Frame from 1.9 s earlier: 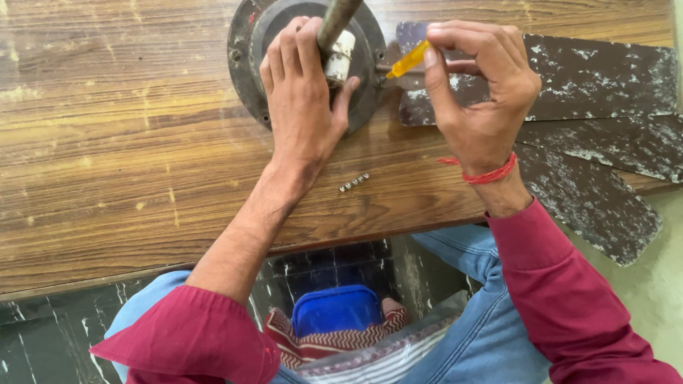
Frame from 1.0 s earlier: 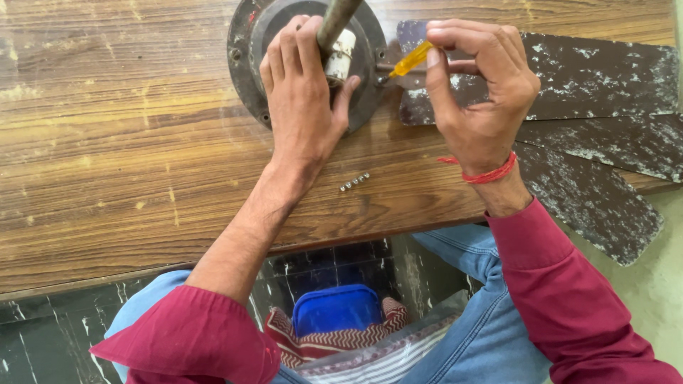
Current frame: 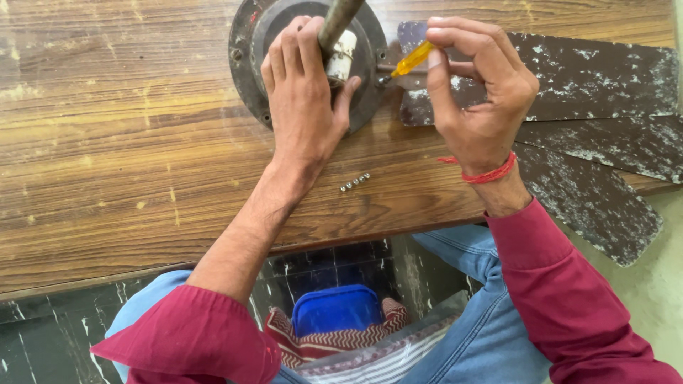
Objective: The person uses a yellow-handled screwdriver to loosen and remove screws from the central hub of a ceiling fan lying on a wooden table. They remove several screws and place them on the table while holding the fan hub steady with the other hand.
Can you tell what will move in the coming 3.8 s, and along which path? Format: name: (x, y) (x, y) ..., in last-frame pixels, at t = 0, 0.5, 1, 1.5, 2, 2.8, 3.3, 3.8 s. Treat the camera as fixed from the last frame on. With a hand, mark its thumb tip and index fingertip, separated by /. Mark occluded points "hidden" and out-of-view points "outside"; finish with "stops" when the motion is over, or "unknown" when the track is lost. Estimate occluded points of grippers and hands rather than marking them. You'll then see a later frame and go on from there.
yellow-handled screwdriver: (411, 61) (413, 60) (415, 62) (423, 72) (430, 112) hidden hidden hidden
small metal screw: (382, 82) (384, 84) (384, 83) (385, 83) (385, 83) (385, 83) (374, 168) (370, 176)
right hand: (435, 46)/(429, 31) (433, 45)/(432, 31) (434, 46)/(429, 32) (446, 38)/(441, 21) (443, 49)/(422, 42) (397, 87)/(387, 69) (378, 168)/(377, 159) (379, 177)/(376, 167)

